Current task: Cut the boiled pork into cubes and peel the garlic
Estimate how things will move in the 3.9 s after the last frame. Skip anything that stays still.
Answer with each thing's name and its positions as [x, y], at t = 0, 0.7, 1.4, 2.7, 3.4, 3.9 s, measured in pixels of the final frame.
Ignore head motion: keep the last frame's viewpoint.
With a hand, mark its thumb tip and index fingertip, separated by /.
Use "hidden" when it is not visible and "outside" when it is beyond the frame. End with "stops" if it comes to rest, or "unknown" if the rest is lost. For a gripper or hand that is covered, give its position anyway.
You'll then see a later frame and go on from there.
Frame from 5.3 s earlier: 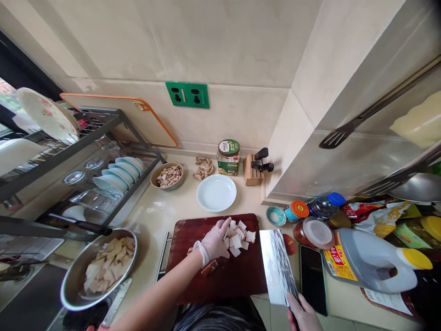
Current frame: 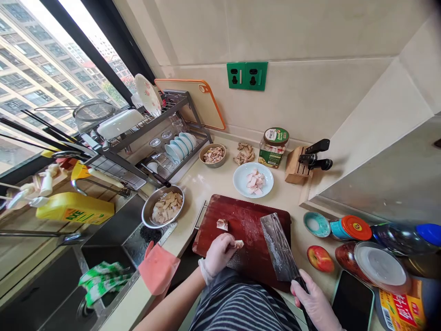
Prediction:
steel cleaver: hidden [276, 247] [278, 248] [264, 239] [260, 238] [255, 235]
narrow chunk of boiled pork: [238, 245] [239, 233] [241, 221] [248, 230] [248, 232] [249, 233]
left hand: [237, 246]/[235, 248] [245, 241]/[240, 234] [245, 230]/[245, 217] [249, 236]/[249, 235] stops

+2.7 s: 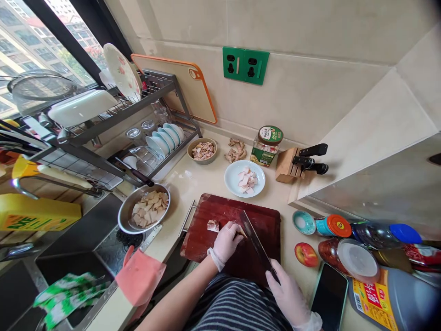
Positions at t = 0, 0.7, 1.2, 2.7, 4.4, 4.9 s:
steel cleaver: [256, 239] [252, 239] [247, 234] [255, 238] [258, 209] [252, 198]
left hand: [241, 236]/[241, 236] [241, 240]/[241, 236] [239, 238]/[242, 234] [246, 234]/[245, 233] [244, 197]/[248, 198] [252, 184]/[252, 184]
right hand: [268, 271]/[265, 260] [272, 271]/[268, 259] [265, 262]/[260, 251] [274, 267]/[268, 261] [271, 226]/[267, 217] [268, 205]/[262, 204]

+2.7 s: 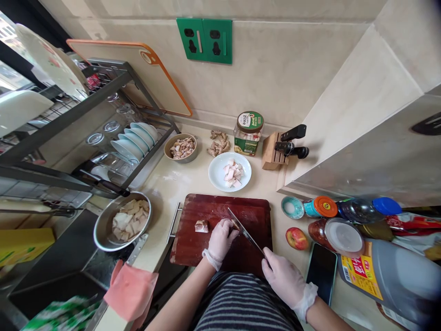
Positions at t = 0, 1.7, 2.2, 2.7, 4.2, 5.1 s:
steel cleaver: [245, 232] [245, 203] [237, 192] [245, 207] [253, 239] [246, 234]
left hand: [236, 230]/[234, 229] [228, 194]/[232, 194] [236, 177]/[236, 178] [224, 174]/[226, 173] [234, 217]/[232, 215] [234, 225]/[234, 227]
right hand: [265, 258]/[260, 252] [259, 218]/[255, 209] [254, 198]/[248, 197] [267, 230]/[264, 226] [268, 269]/[265, 260] [266, 263]/[261, 252]

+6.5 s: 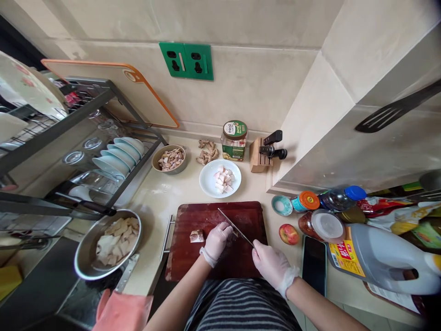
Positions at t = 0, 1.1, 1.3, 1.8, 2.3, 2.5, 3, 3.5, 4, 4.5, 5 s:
steel cleaver: [236, 227] [236, 227] [238, 226] [229, 222] [236, 225] [235, 225] [232, 224] [230, 222] [237, 223] [238, 236] [263, 246]
left hand: [230, 230]/[234, 230] [230, 231]/[232, 232] [230, 231]/[232, 233] [230, 231]/[234, 231] [230, 231]/[232, 234] [231, 231]/[232, 233] [233, 232]/[234, 233] [233, 234]/[234, 237] [233, 235]/[235, 232] [213, 210]/[214, 207] [225, 225]/[230, 217]
right hand: [257, 249]/[254, 251] [257, 247]/[256, 252] [258, 247]/[258, 252] [249, 242]/[248, 245] [256, 245]/[255, 251] [256, 245]/[255, 251] [252, 244]/[252, 250] [246, 241]/[247, 246] [252, 244]/[252, 250] [262, 257]/[261, 256] [278, 271]/[279, 280]

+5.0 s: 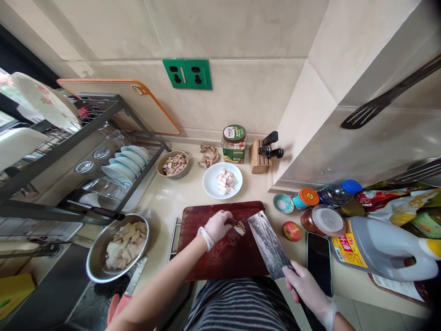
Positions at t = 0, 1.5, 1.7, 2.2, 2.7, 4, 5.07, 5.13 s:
steel cleaver: [267, 244] [233, 194] [241, 210] [251, 232] [252, 232] [237, 226] stops
narrow chunk of boiled pork: [239, 227] [212, 183] stops
square chunk of boiled pork: [202, 237] [202, 237] [202, 237] [207, 226] [231, 232] stops
left hand: [229, 225]/[233, 217] [210, 192]/[211, 190] [205, 236]/[207, 225] [211, 227]/[211, 234] [234, 242]/[233, 220] [233, 234]/[233, 231] stops
right hand: [282, 267]/[284, 276] [243, 208]/[244, 212] [254, 225]/[258, 234] [263, 251]/[266, 259] [267, 255]/[265, 249] [254, 247]/[251, 242] [256, 246]/[252, 246] [255, 245]/[252, 246]

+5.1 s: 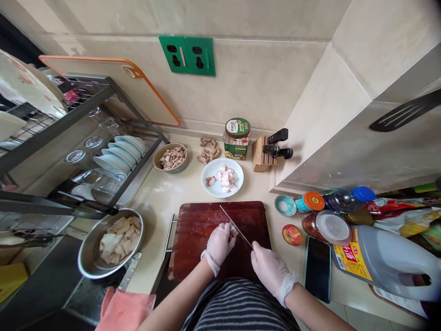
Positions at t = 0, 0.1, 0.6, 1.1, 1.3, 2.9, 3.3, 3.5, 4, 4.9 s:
steel cleaver: [236, 226] [235, 226] [225, 219] [226, 214] [228, 206] hidden [252, 233] [251, 234] [242, 245] [248, 238]
left hand: [231, 235]/[231, 231] [232, 235]/[231, 232] [231, 237]/[232, 230] [233, 238]/[233, 225] [219, 226]/[220, 221] [233, 233]/[234, 226] [233, 231]/[227, 230] [232, 242]/[227, 226] [234, 238]/[231, 234] [229, 237]/[227, 228]
right hand: [254, 250]/[251, 249] [254, 248]/[250, 248] [242, 240]/[240, 241] [245, 242]/[245, 235] [247, 227]/[246, 221] unknown

